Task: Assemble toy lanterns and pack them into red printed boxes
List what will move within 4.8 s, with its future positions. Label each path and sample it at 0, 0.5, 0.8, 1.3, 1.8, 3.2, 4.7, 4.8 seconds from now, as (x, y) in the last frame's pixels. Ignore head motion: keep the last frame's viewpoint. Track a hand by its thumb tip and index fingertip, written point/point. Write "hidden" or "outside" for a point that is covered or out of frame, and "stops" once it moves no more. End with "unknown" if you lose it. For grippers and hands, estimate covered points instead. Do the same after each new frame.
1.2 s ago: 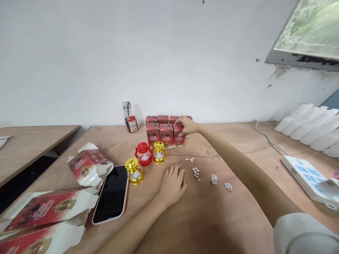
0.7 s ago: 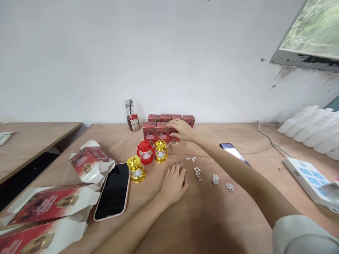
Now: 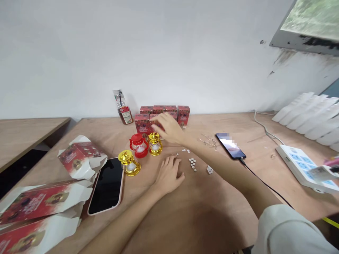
gold toy lantern: (155, 144) (164, 147) (165, 152) (154, 147) (166, 155) (172, 160) (168, 156) (168, 157)
silver button battery: hidden hidden hidden hidden hidden (179, 161) (171, 156) (171, 157)
left hand: (182, 173)/(182, 162) (166, 152)/(170, 148) (170, 153)/(166, 147) (167, 150)/(156, 142) (172, 158)/(168, 146) (171, 162)/(175, 152) (170, 159)/(168, 148) (171, 159)/(170, 149)
right hand: (152, 127)/(150, 122) (169, 154)/(173, 155) (184, 177)/(184, 160) (173, 165)/(172, 153) (184, 160)/(176, 159) (183, 163)/(179, 163) (182, 157)/(182, 159) (184, 156)/(183, 157)

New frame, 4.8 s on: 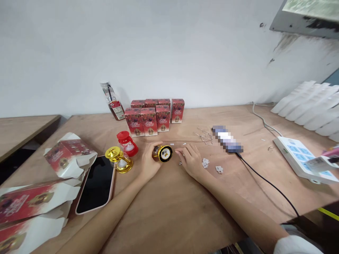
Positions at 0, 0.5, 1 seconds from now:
silver button battery: hidden (172, 158) (164, 151)
left hand: (164, 155)/(163, 144) (168, 160)/(170, 149) (165, 154)/(159, 143)

